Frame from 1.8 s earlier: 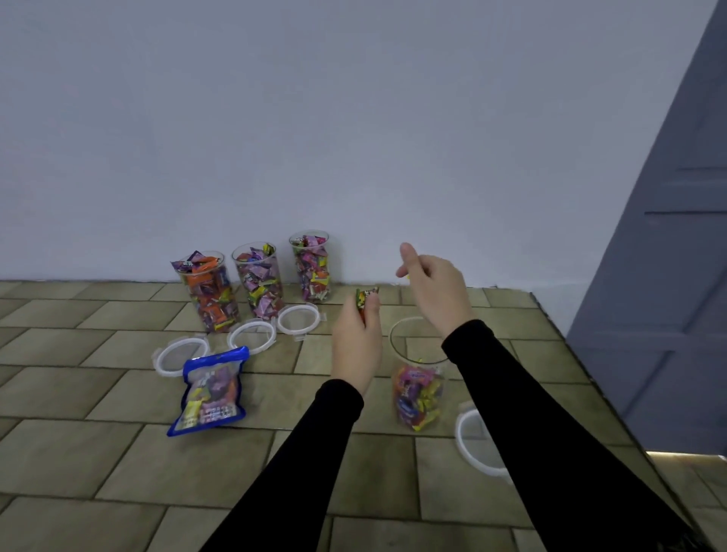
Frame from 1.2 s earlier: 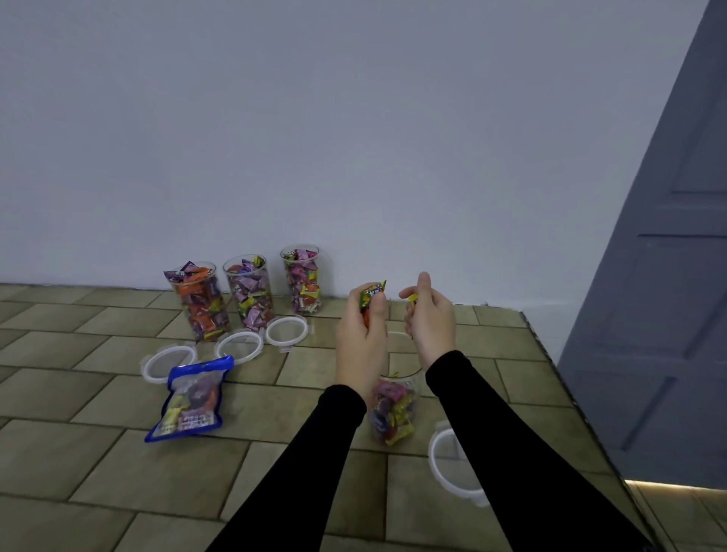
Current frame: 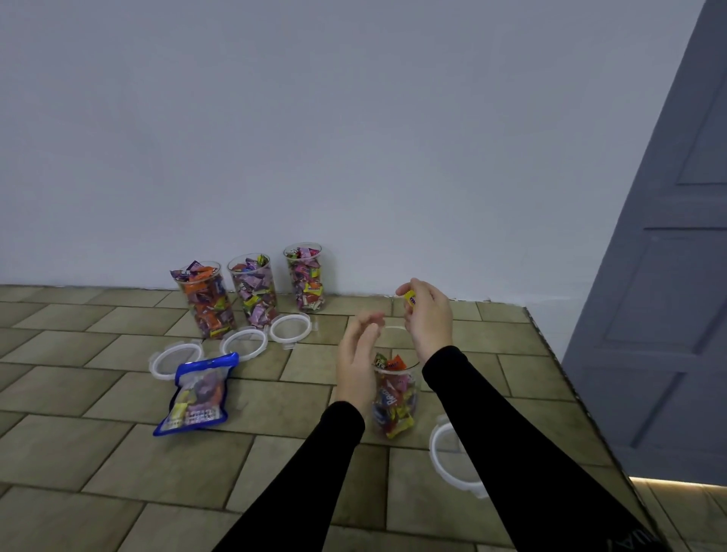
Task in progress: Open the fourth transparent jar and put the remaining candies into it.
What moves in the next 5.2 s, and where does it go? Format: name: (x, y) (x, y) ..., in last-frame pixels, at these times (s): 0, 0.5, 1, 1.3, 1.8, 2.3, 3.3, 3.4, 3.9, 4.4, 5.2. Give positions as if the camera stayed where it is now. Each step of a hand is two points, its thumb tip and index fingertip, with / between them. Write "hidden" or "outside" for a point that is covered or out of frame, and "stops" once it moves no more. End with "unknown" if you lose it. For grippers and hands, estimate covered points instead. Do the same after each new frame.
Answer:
wrapped candies with a yellow one: (409, 297) (391, 311) (394, 364) stops
blue-edged candy pouch: (198, 395) (198, 395) (198, 395) (198, 395) (202, 393) (209, 382) (283, 363) (284, 363) (295, 365) (290, 364) (300, 366)
left hand: (376, 324)/(389, 319) (351, 323)/(391, 332) (343, 319)/(379, 327) (279, 338)/(291, 339) (186, 370)/(183, 367) (192, 346)/(188, 339) (275, 340)/(276, 347) (278, 338)/(277, 349) (293, 336)/(294, 345) (289, 340)/(298, 317) (289, 376)/(298, 396)
right hand: (412, 284)/(398, 299) (392, 299)/(383, 300) (373, 300)/(369, 309) (268, 321)/(271, 327) (240, 364)/(238, 370) (225, 340)/(229, 358) (281, 349)/(281, 362) (282, 348)/(284, 368) (293, 353)/(296, 376) (298, 358)/(306, 375) (300, 342)/(295, 315)

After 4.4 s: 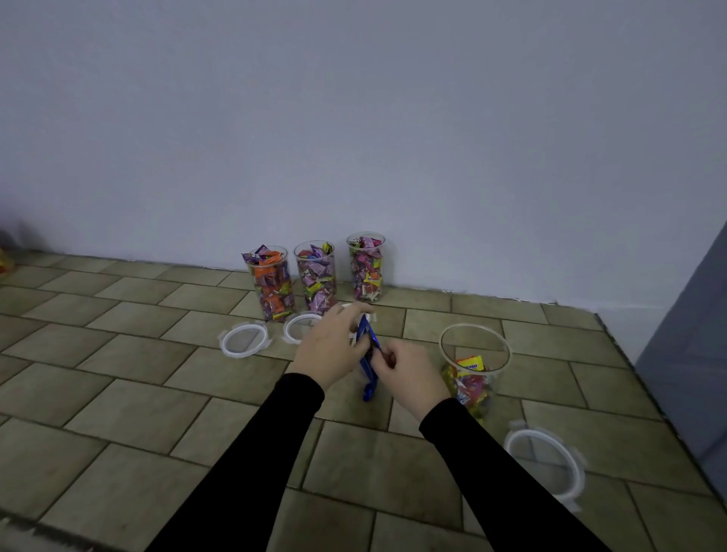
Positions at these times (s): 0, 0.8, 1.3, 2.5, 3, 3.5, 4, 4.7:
blue-edged candy pouch: (369, 356) (372, 359) (387, 304) (449, 304) (453, 302) (462, 298) (470, 291) (473, 279)
left hand: (365, 332)/(373, 310) (357, 366)/(364, 386) (362, 309)/(382, 329) (416, 279)/(408, 275) (429, 273)/(415, 259) (445, 269)/(429, 249) (454, 260)/(436, 237) (449, 249)/(434, 228)
right hand: (375, 350)/(387, 369) (376, 334)/(369, 307) (400, 258)/(394, 257) (485, 306)/(488, 306) (484, 318)/(475, 304) (488, 324)/(484, 317) (497, 314)/(495, 300) (500, 302)/(490, 296)

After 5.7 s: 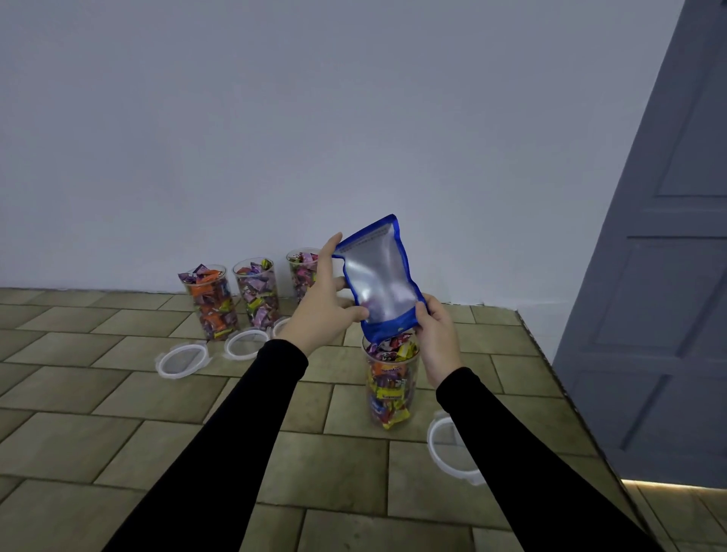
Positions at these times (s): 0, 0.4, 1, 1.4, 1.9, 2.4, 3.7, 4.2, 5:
blue-edged candy pouch: (379, 279) (393, 276) (386, 274) (375, 277) (369, 288) (232, 278) outside outside outside
left hand: (368, 310)/(343, 233) (370, 307)/(366, 223) (357, 301)/(356, 229) (354, 263)/(335, 255) (340, 259)/(336, 262) (193, 276)/(201, 286) outside outside outside
right hand: (415, 304)/(401, 298) (417, 305)/(404, 293) (417, 300)/(408, 293) (416, 288)/(413, 284) (409, 276)/(407, 278) (278, 271)/(304, 235) outside outside outside

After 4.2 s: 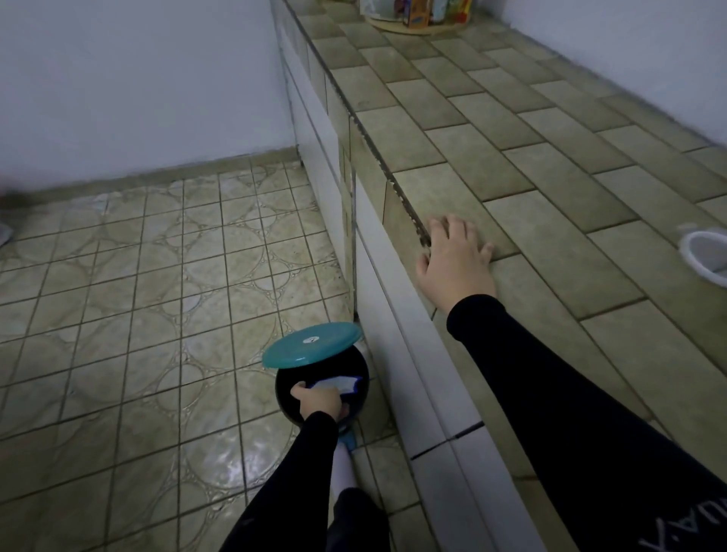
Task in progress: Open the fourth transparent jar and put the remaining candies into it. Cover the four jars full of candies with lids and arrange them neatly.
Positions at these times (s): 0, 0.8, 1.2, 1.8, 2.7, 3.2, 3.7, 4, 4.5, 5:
blue-edged candy pouch: (338, 387) (345, 416) hidden hidden hidden hidden hidden hidden hidden hidden
left hand: (327, 393)/(307, 381) (341, 333)/(343, 326) (473, 182)/(486, 167) unknown
right hand: (427, 252)/(434, 222) (425, 257)/(432, 229) (534, 184)/(557, 146) unknown

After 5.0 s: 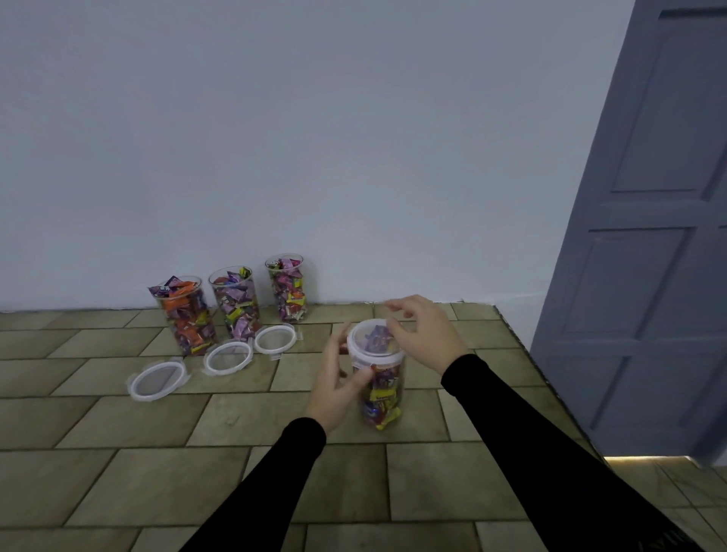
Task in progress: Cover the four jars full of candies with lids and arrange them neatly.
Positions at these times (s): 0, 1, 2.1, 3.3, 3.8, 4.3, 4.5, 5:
clear jar of pink candies: (289, 288) (289, 288) (289, 288) (291, 288) (301, 317) (284, 334) stops
clear round jar lid: (275, 338) (275, 338) (275, 338) (274, 333) (254, 299) (290, 306) stops
left hand: (379, 365)/(356, 326) (380, 378)/(361, 330) (321, 359)/(329, 325) (254, 332)/(264, 329) (237, 275)/(246, 269) (277, 282)/(278, 288) (276, 284)/(277, 289) (275, 278)/(276, 280)
right hand: (390, 316)/(382, 302) (397, 339)/(391, 318) (346, 280)/(339, 262) (270, 288)/(300, 273) (269, 322)/(303, 303) (254, 336)/(292, 307) stops

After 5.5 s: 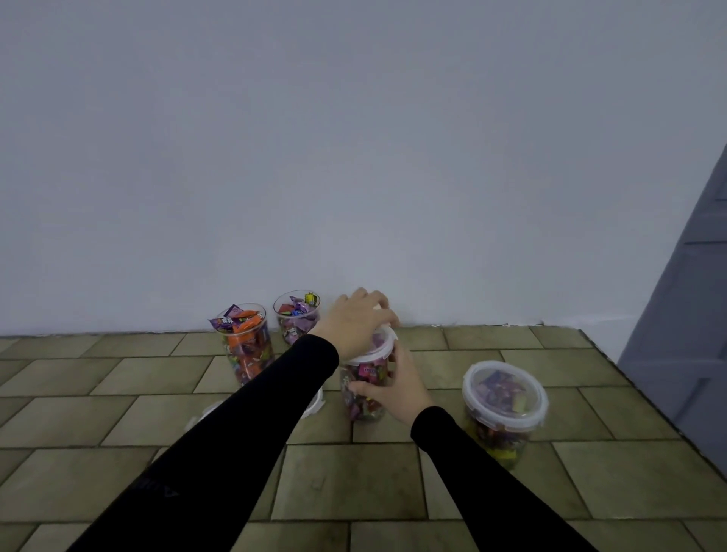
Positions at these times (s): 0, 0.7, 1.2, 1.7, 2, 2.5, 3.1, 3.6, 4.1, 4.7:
clear jar of pink candies: (368, 377) (366, 369) (367, 361) (371, 355) stops
clear round jar lid: (370, 344) (366, 336) (366, 328) stops
clear jar of purple candies: (298, 315) (298, 315) (298, 315) (298, 315) (298, 315) (298, 329) (296, 367) (296, 393) stops
clear round jar lid: (314, 402) (314, 402) (314, 402) (314, 402) (314, 402) (284, 392) (247, 344) (281, 357) (284, 364) (289, 361)
left hand: (376, 326)/(396, 319) (351, 325)/(335, 324) (348, 321)/(336, 330) (287, 399)/(299, 389) (287, 417)/(292, 399) (288, 406)/(291, 397) (237, 318)/(254, 313) (286, 324)/(285, 331) (291, 337)/(291, 354) (294, 329)/(308, 333)
right hand: (343, 385)/(372, 340) (343, 380)/(377, 358) (346, 370)/(383, 353) (320, 376)/(341, 383) (285, 359)/(313, 343) (281, 340)/(307, 310) (278, 376)/(303, 339) (273, 412)/(302, 358) (280, 414)/(310, 367) (277, 413)/(309, 356)

